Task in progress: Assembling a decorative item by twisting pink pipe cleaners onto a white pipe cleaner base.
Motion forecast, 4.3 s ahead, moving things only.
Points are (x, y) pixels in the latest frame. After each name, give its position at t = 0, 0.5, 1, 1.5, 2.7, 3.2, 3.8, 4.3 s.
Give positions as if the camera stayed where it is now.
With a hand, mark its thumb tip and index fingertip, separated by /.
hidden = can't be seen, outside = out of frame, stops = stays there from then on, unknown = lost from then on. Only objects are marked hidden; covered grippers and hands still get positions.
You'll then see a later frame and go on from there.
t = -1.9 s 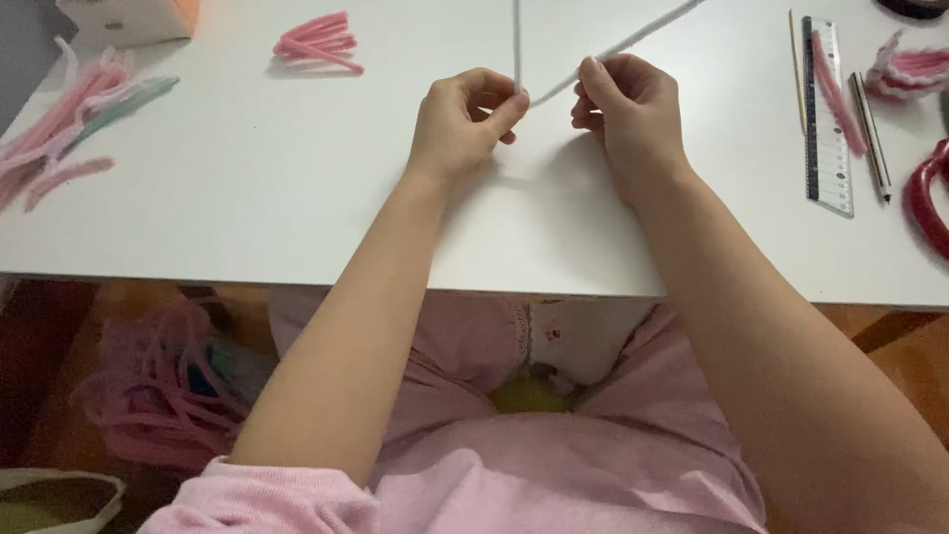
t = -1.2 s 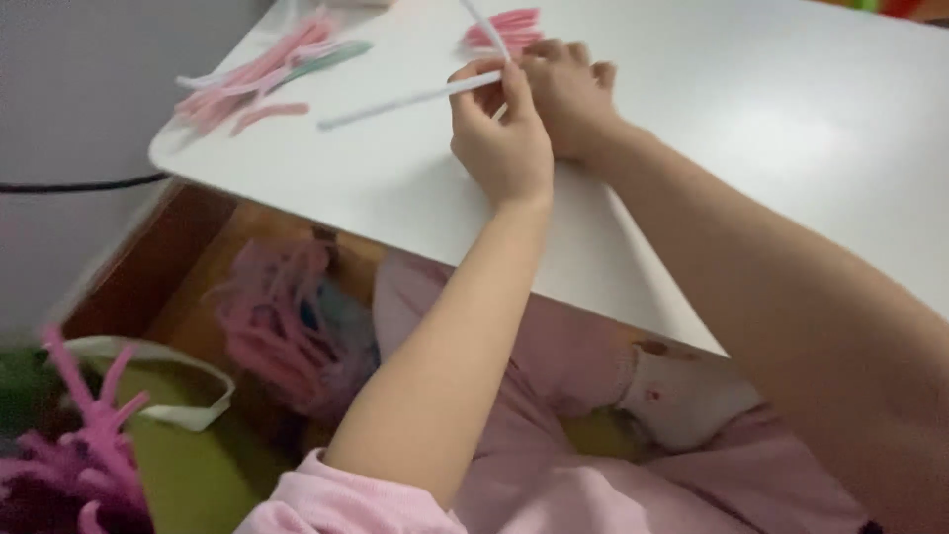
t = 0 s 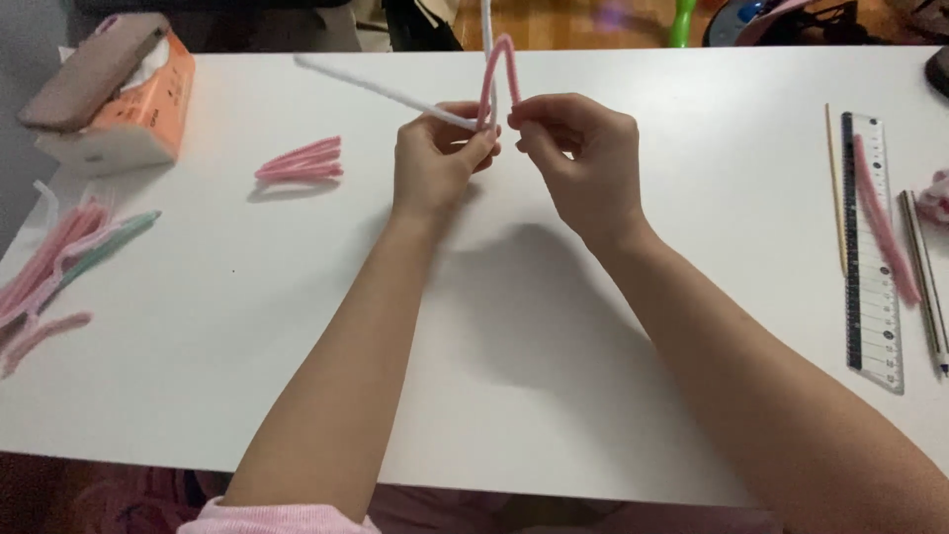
long white pipe cleaner: (472, 123) (483, 131) (461, 102) (508, 114) (545, 140) (544, 137) (538, 146) (545, 149)
folded pink pipe cleaner: (501, 67) (489, 92) (471, 115) (492, 163) (496, 183) (535, 149) (521, 158) (532, 156)
left hand: (500, 131)/(496, 113) (495, 143)/(491, 114) (462, 109)/(477, 94) (490, 115)/(509, 124) (540, 135)/(540, 150) (531, 119)/(548, 173) (514, 152)/(503, 199) (537, 156)/(525, 185)
right hand: (531, 129)/(512, 120) (527, 133)/(510, 118) (501, 151)/(485, 144) (508, 53)/(487, 65) (540, 81)/(564, 108) (556, 75)/(576, 104) (578, 74)/(594, 98) (576, 84)/(597, 110)

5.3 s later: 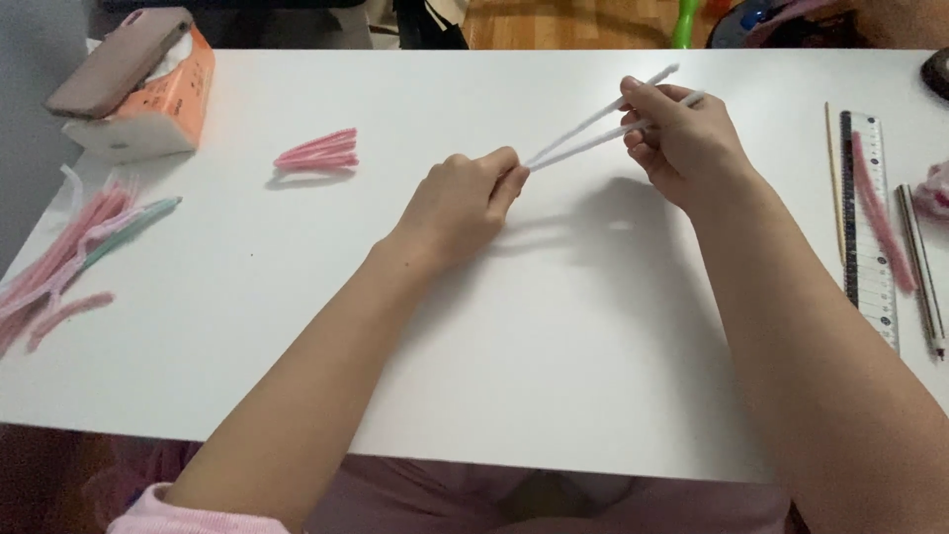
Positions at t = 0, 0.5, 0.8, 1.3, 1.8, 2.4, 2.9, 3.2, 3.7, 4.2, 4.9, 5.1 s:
long white pipe cleaner: (534, 163) (530, 175) (531, 163) (516, 157) (449, 148) (189, 149) (259, 131) (400, 107) (475, 126) (468, 123) (472, 120) (459, 111)
folded pink pipe cleaner: hidden hidden hidden hidden hidden (235, 255) (291, 213) hidden hidden hidden hidden hidden
folded pink pipe cleaner: (319, 153) (319, 153) (319, 153) (319, 153) (319, 153) (319, 153) (350, 94) (478, 74) (526, 33) (522, 34) (507, 65) (485, 83)
left hand: (517, 173)/(499, 199) (504, 189)/(502, 203) (512, 169)/(494, 195) (494, 166)/(481, 197) (426, 151)/(437, 177) (195, 160)/(218, 165) (269, 141)/(286, 145) (400, 119)/(410, 126) (468, 137)/(474, 145) (463, 135)/(472, 141) (468, 130)/(474, 136) (457, 121)/(464, 126)
right hand: (623, 80)/(624, 103) (660, 85)/(657, 98) (666, 81)/(660, 95) (648, 76)/(651, 93) (560, 26)/(562, 48) (319, 155)/(300, 144) (347, 116)/(355, 141) (506, 80)/(489, 112) (574, 15)/(540, 50) (540, 58)/(524, 85) (516, 91)/(507, 116) (493, 93)/(488, 130)

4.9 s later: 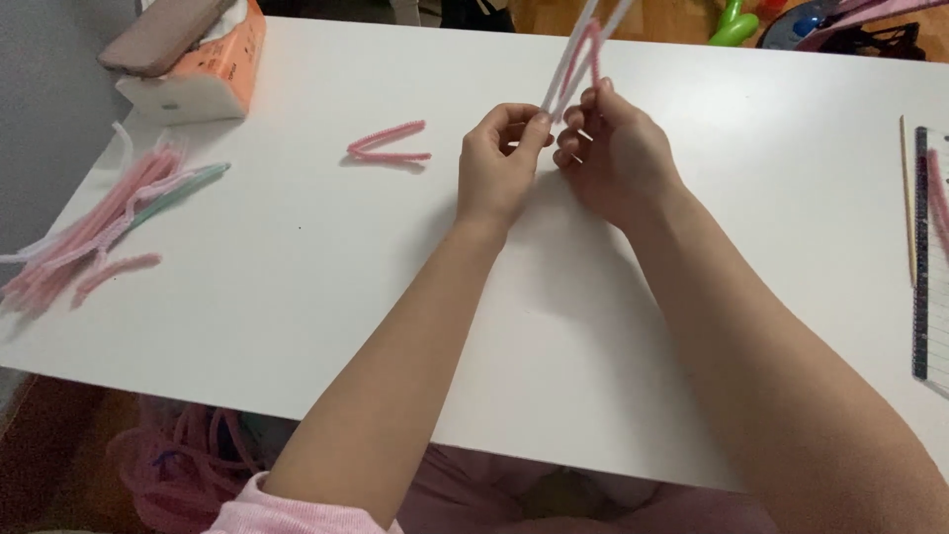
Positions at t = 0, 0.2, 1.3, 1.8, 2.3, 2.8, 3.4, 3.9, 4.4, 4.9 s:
long white pipe cleaner: (550, 107) (538, 96) (584, 91) (592, 88) (586, 106) (565, 113) (400, 76) (329, 90) (485, 71) (504, 106)
folded pink pipe cleaner: hidden hidden hidden (539, 160) (518, 170) (508, 184) (397, 162) (344, 172) (477, 172) (486, 173)
folded pink pipe cleaner: (586, 52) (562, 69) (576, 150) (578, 167) (549, 175) (530, 180) (417, 151) (360, 158) (489, 161) (497, 202)
folded pink pipe cleaner: (384, 142) (384, 142) (384, 142) (384, 142) (384, 142) (384, 142) (394, 117) (402, 95) (511, 0) (508, 25)
left hand: (546, 116)/(548, 123) (535, 106)/(539, 112) (584, 99)/(568, 120) (603, 102)/(591, 114) (577, 119)/(572, 124) (564, 129)/(566, 137) (403, 88)/(412, 91) (337, 103)/(336, 112) (484, 86)/(485, 99) (500, 117)/(499, 134)
right hand: (597, 79)/(587, 105) (577, 79)/(567, 119) (588, 71)/(577, 92) (589, 74)/(588, 107) (596, 73)/(600, 101) (569, 82)/(577, 107) (448, 135)/(450, 116) (440, 118)/(436, 123) (556, 26)/outside outside

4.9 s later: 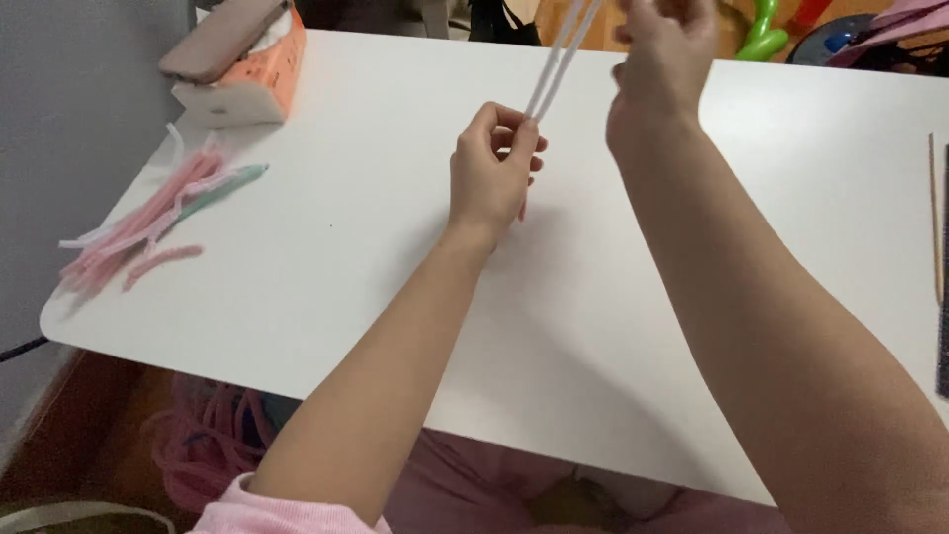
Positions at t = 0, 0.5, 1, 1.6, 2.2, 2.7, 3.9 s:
long white pipe cleaner: (535, 111) (546, 109) (555, 81) (605, 130) (610, 144) (620, 138) (612, 142)
folded pink pipe cleaner: (514, 176) (523, 178) (532, 179) (541, 197) (554, 193) (565, 190) (564, 208)
folded pink pipe cleaner: (523, 205) (543, 192) (545, 180) (552, 192) (569, 195) (579, 190) (594, 208)
folded pink pipe cleaner: (545, 35) (541, 59) (537, 112) (552, 115) (586, 135) (565, 197) (561, 199)
left hand: (531, 122)/(529, 139) (545, 117)/(545, 134) (551, 99)/(556, 93) (593, 129)/(604, 127) (623, 113)/(618, 111) (604, 139)/(590, 148) (621, 180)/(626, 136)
right hand: (632, 0)/outside (565, 92)/(570, 68) (547, 137)/(562, 119) (593, 90)/(589, 107) (608, 97)/(607, 124) (625, 94)/(628, 120) (625, 93)/(624, 115)

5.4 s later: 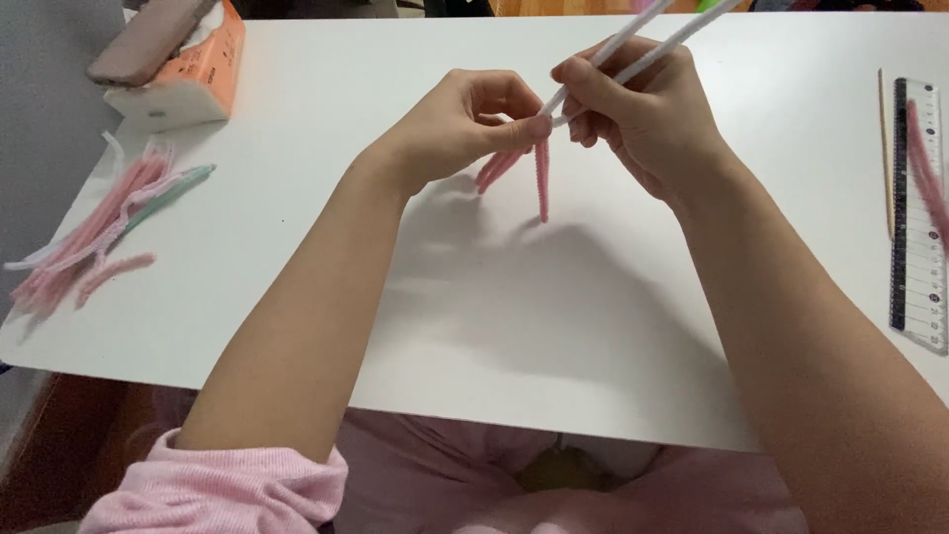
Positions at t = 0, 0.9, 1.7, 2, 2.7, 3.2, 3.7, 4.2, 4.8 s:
long white pipe cleaner: (555, 113) (580, 114) (587, 114) (587, 117) (590, 109) (593, 113) (602, 145) (589, 167) (585, 174)
folded pink pipe cleaner: (501, 166) (532, 168) (537, 162) (536, 163) (525, 176) (510, 195) hidden hidden hidden
folded pink pipe cleaner: (543, 178) (582, 170) (584, 169) (585, 170) (588, 186) hidden hidden hidden hidden
folded pink pipe cleaner: (489, 168) (531, 145) (532, 141) (533, 144) (512, 166) hidden hidden hidden hidden
left hand: (554, 124)/(542, 133) (511, 152)/(527, 158) (494, 162)/(504, 164) (495, 166)/(505, 168) (599, 128)/(600, 135) (594, 101)/(589, 154) (592, 146)/(585, 173) (581, 170)/(571, 195) (580, 175)/(557, 210)
right hand: (560, 69)/(566, 89) (596, 58)/(597, 78) (610, 63)/(608, 84) (609, 68)/(603, 88) (598, 72)/(597, 94) (603, 64)/(602, 86) (623, 95)/(615, 115) (618, 195)/(615, 158) (585, 181)/(596, 186)

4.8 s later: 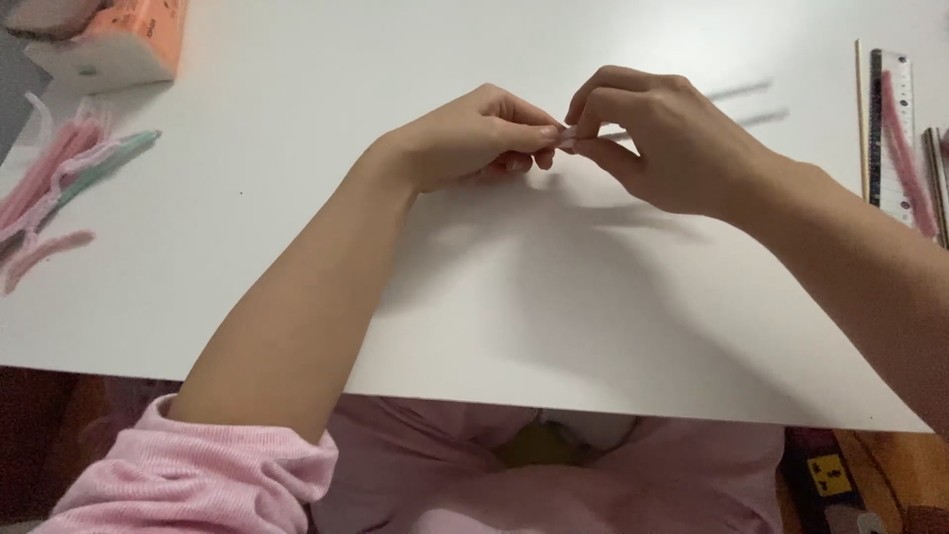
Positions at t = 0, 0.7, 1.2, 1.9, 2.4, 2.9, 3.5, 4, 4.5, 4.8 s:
long white pipe cleaner: (569, 136) (565, 159) (567, 162) (572, 123) (562, 115) (565, 114) (565, 115) (566, 100) (582, 111) (590, 118)
folded pink pipe cleaner: hidden hidden hidden hidden hidden hidden hidden (516, 150) (530, 167) (524, 176)
left hand: (565, 137)/(541, 174) (557, 163)/(554, 174) (552, 166)/(548, 174) (561, 128)/(553, 143) (554, 113)/(547, 129) (557, 113)/(541, 129) (552, 104)/(538, 130) (553, 103)/(562, 155) (568, 125)/(580, 156) (586, 143)/(584, 178)
right hand: (569, 144)/(581, 149) (579, 160)/(568, 168) (588, 146)/(599, 155) (607, 90)/(617, 75) (586, 134)/(558, 125) (561, 127)/(555, 148) (561, 125)/(576, 146) (565, 112)/(579, 137) (582, 127)/(595, 131) (588, 131)/(591, 142)

